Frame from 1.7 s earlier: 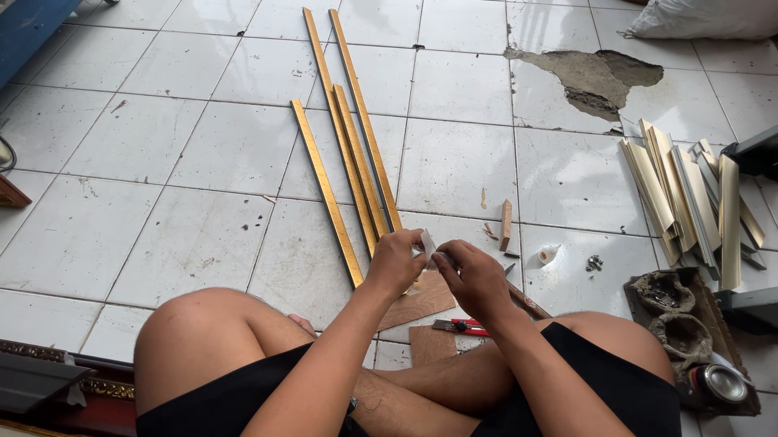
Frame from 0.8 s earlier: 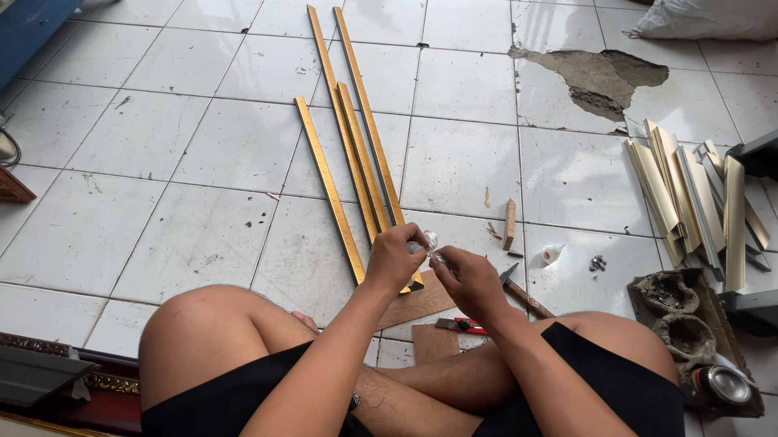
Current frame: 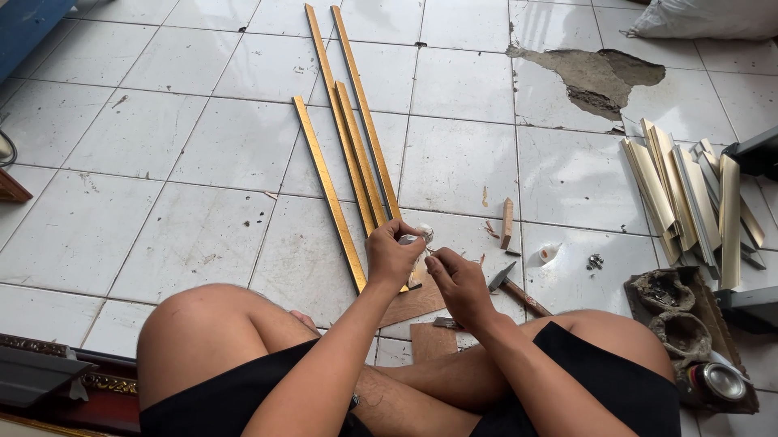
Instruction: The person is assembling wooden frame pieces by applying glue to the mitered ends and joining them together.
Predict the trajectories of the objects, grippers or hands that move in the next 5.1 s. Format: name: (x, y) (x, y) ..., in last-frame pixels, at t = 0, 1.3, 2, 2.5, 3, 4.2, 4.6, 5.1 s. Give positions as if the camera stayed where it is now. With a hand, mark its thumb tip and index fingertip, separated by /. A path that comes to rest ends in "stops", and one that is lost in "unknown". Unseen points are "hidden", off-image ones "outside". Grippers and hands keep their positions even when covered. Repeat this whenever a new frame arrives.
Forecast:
crumpled clear plastic wrap: (421, 237) (441, 259) (430, 251) (436, 251) (449, 222) (436, 221) stops
left hand: (416, 245)/(419, 239) (442, 261)/(449, 250) (438, 261)/(426, 248) (446, 260)/(434, 244) (440, 251)/(435, 226) outside/(580, 410) (426, 225)/(432, 223) (390, 272)/(398, 265)
right hand: (430, 258)/(426, 271) (450, 248)/(450, 243) (435, 259)/(443, 232) (455, 257)/(477, 237) (461, 240)/(479, 224) (452, 240)/(463, 223) stops

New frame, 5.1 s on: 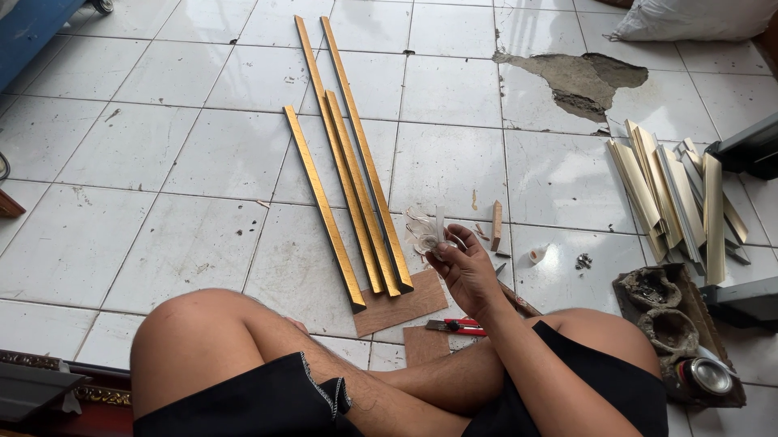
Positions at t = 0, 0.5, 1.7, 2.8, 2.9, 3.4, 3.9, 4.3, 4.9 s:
crumpled clear plastic wrap: (425, 228) (424, 230) (419, 231) (423, 235) (424, 235) (404, 231) outside stops
left hand: (381, 279)/(390, 271) (366, 311)/(377, 301) (419, 251)/(410, 241) (412, 249)/(415, 247) (415, 253)/(418, 250) (395, 237)/(395, 236) (389, 226)/(346, 222) (401, 236)/(374, 215) (337, 259)/(345, 244)
right hand: (443, 248)/(453, 229) (442, 248)/(452, 230) (435, 251)/(446, 228) (417, 254)/(431, 229) (414, 254)/(428, 225) (439, 240)/(452, 226) (449, 233)/(495, 210) (454, 228)/(459, 217) (459, 174)/(473, 139)

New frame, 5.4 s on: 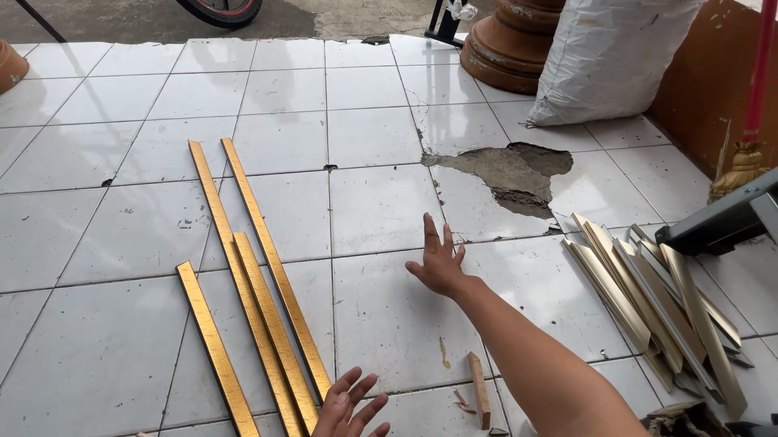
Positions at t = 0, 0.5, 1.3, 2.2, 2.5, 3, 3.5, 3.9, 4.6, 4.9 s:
short gold frame strip: (220, 358) (220, 358) (211, 326) (204, 368) stops
long gold frame strip: (241, 285) (241, 285) (176, 269) (132, 314) stops
short gold frame strip: (276, 334) (276, 334) (224, 306) (197, 358) (170, 366) (190, 349) (301, 236) (360, 284) (365, 320) (365, 320)
long gold frame strip: (281, 279) (281, 279) (213, 261) (160, 297) (160, 297) (160, 297) (160, 297) (160, 297) (175, 298) (181, 275)
left hand: (345, 393)/(359, 373) (278, 363)/(247, 374) (295, 354)/(276, 369) (285, 295)/(252, 278) (279, 297)/(269, 299) (307, 302)/(298, 301) (310, 298)/(302, 290) (366, 310)/(369, 308) (336, 311)/(321, 305) (317, 289)/(276, 305)
right hand: (410, 266)/(426, 218) (324, 382)/(337, 345) (314, 395)/(304, 343) (313, 357)/(324, 359) (296, 428)/(311, 394) (298, 385)/(311, 377) (361, 327)/(364, 338) (383, 320)/(386, 330) (362, 368)/(363, 349) (365, 367)/(357, 358)

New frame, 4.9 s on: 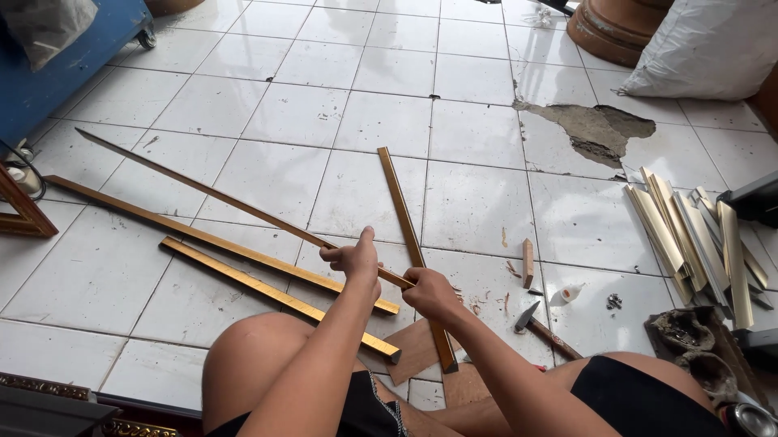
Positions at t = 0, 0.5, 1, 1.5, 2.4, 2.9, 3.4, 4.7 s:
short gold frame strip: (413, 249) (413, 249) (413, 249) (413, 249) (415, 251) (420, 215) (415, 232) (528, 175)
long gold frame strip: (253, 211) (496, 106) (461, 227) (355, 228) (283, 203) (290, 199) (290, 199) (301, 178)
left hand: (368, 231)/(329, 245) (403, 223)/(401, 217) (402, 212)/(402, 230) (300, 201)/(312, 209) (374, 261)/(353, 262) (399, 257)/(385, 211) (393, 247)/(376, 245) (413, 253)/(421, 241)
right hand: (410, 301)/(402, 294) (451, 173)/(462, 185) (469, 220)/(457, 215) (588, 264)/(582, 269) (438, 343)/(454, 327) (480, 258)/(488, 277) (602, 241)/(599, 241) (496, 249)/(516, 228)

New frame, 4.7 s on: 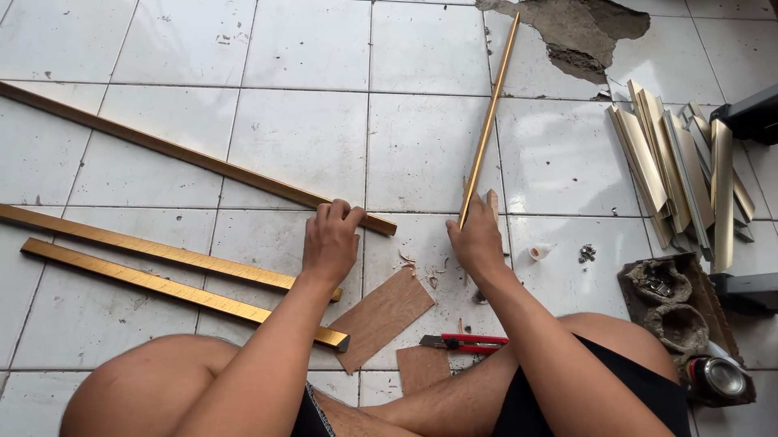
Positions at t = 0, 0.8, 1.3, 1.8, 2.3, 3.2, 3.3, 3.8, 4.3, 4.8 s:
short gold frame strip: (489, 124) (483, 125) (487, 143) (487, 143) (487, 143) (487, 143) (487, 143) (485, 133) (479, 148) (480, 144)
long gold frame strip: (182, 153) (185, 151) (176, 161) (165, 172) (175, 169) (175, 169) (177, 165) (175, 160) (183, 155) (183, 165)
large plywood piece: (381, 318) (381, 318) (381, 318) (381, 318) (383, 308) (367, 346) stops
small plywood piece: (423, 369) (423, 369) (423, 369) (423, 369) (423, 369) (411, 324) (399, 341) (389, 351) stops
left hand: (352, 234)/(360, 219) (363, 243)/(368, 232) (377, 269)/(384, 250) (380, 286)/(382, 259) (385, 303)/(379, 278) (374, 312)/(390, 291) (372, 289)/(385, 278) (370, 259)/(378, 248) (377, 251)/(380, 249) (369, 238)/(377, 238)
right hand: (451, 224)/(475, 195) (461, 242)/(464, 233) (430, 366)/(410, 327) (423, 378)/(446, 345) (412, 344)/(407, 334) (428, 317)/(422, 317) (414, 332)/(410, 321) (456, 254)/(458, 237) (413, 240)/(412, 242) (414, 237)/(412, 236)

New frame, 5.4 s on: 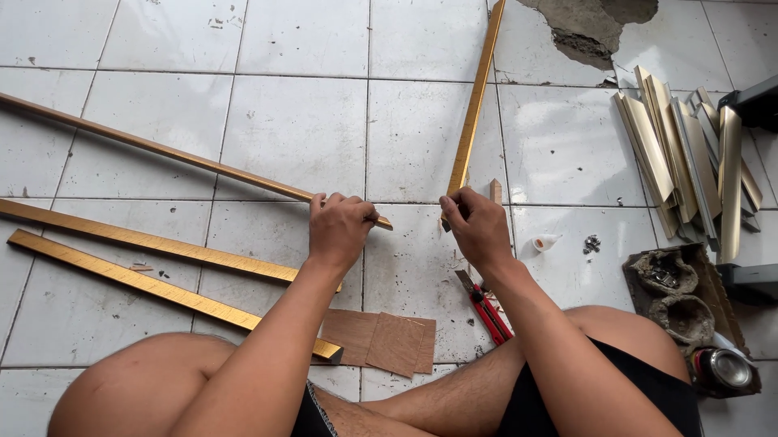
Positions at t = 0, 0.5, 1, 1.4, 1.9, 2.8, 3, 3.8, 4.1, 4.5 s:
short gold frame strip: (474, 109) (463, 114) (454, 123) stops
left hand: (369, 221)/(374, 219) (376, 227)/(383, 225) (390, 243)/(396, 238) (390, 243)/(395, 239) (392, 242)/(393, 238) (396, 242)/(392, 240) (398, 243)/(393, 239) (396, 248)/(409, 224) (395, 248)/(416, 217) (399, 246)/(422, 235)
right hand: (445, 200)/(445, 207) (428, 215)/(426, 215) (427, 223)/(438, 228) (421, 222)/(424, 248) (420, 224)/(420, 248) (416, 227)/(419, 248) (416, 227)/(420, 249) (419, 234)/(417, 259) (416, 237)/(417, 257) (417, 243)/(416, 267)

